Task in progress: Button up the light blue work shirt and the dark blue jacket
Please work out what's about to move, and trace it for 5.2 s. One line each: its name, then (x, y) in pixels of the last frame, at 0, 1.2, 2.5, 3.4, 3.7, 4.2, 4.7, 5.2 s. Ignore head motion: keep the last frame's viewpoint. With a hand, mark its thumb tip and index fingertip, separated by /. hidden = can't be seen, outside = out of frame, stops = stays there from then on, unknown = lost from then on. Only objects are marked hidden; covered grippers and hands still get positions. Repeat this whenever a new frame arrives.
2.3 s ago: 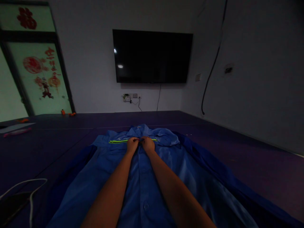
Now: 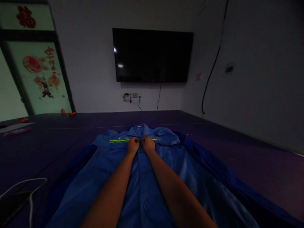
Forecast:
left hand: (137, 142)/(140, 141) (138, 143)/(139, 143) (139, 144)/(140, 144) (139, 143)/(140, 143) (139, 144)/(140, 144) (140, 143)/(140, 142) (142, 141)/(138, 148) (142, 150)/(139, 155)
right hand: (142, 142)/(143, 141) (143, 142)/(142, 141) (143, 142)/(143, 140) (143, 142)/(143, 143) (144, 141)/(143, 143) (146, 139)/(145, 138) (147, 140)/(147, 134) (142, 151)/(140, 146)

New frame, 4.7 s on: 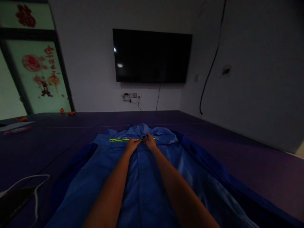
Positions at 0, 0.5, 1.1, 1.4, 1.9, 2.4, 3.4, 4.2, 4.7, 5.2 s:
left hand: (141, 140)/(138, 146) (141, 148)/(138, 153) (138, 151)/(140, 153) (137, 150)/(140, 150) stops
right hand: (146, 139)/(146, 133) (142, 149)/(139, 144) (142, 152)/(139, 151) (142, 150)/(140, 151) (141, 150)/(140, 151) (140, 151)/(140, 149) (141, 151)/(140, 151) stops

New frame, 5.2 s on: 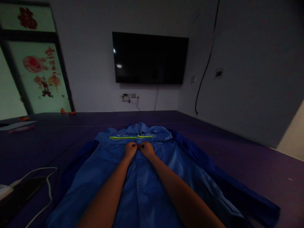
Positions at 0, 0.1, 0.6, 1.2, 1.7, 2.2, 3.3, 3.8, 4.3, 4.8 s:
right hand: (139, 148)/(139, 148) (139, 148)/(139, 148) (139, 147)/(139, 148) (139, 146)/(139, 147) (139, 146)/(139, 147) (140, 146)/(139, 147) (141, 147)/(139, 146) (141, 147)/(139, 141) (141, 148)/(136, 143) (142, 147)/(138, 145)

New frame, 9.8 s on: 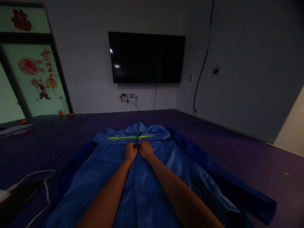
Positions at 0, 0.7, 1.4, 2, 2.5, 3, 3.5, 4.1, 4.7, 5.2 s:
left hand: (136, 147)/(137, 148) (136, 147)/(137, 146) (137, 147)/(137, 146) (137, 146)/(137, 144) (139, 151)/(136, 158) (140, 162)/(137, 164) (137, 161)/(136, 166) (137, 155)/(137, 159) stops
right hand: (140, 147)/(139, 145) (140, 146)/(139, 145) (141, 146)/(139, 144) (142, 144)/(141, 143) (143, 153)/(139, 150) (142, 163)/(140, 162) (140, 163)/(139, 164) (139, 160)/(139, 158) stops

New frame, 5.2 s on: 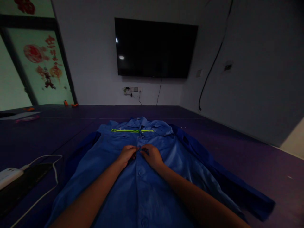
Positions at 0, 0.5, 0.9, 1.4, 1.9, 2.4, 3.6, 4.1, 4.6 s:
left hand: (140, 148)/(138, 152) (141, 149)/(138, 152) (140, 149)/(139, 151) (140, 150)/(139, 152) (141, 150)/(140, 153) (142, 150)/(140, 154) (144, 149)/(143, 151) (148, 162)/(142, 164) (145, 171)/(137, 175)
right hand: (142, 152)/(140, 150) (141, 152)/(139, 150) (141, 152)/(139, 152) (141, 152)/(140, 153) (142, 152)/(140, 153) (142, 152)/(141, 155) (144, 145)/(145, 154) (148, 147)/(146, 151) (143, 185)/(146, 184)

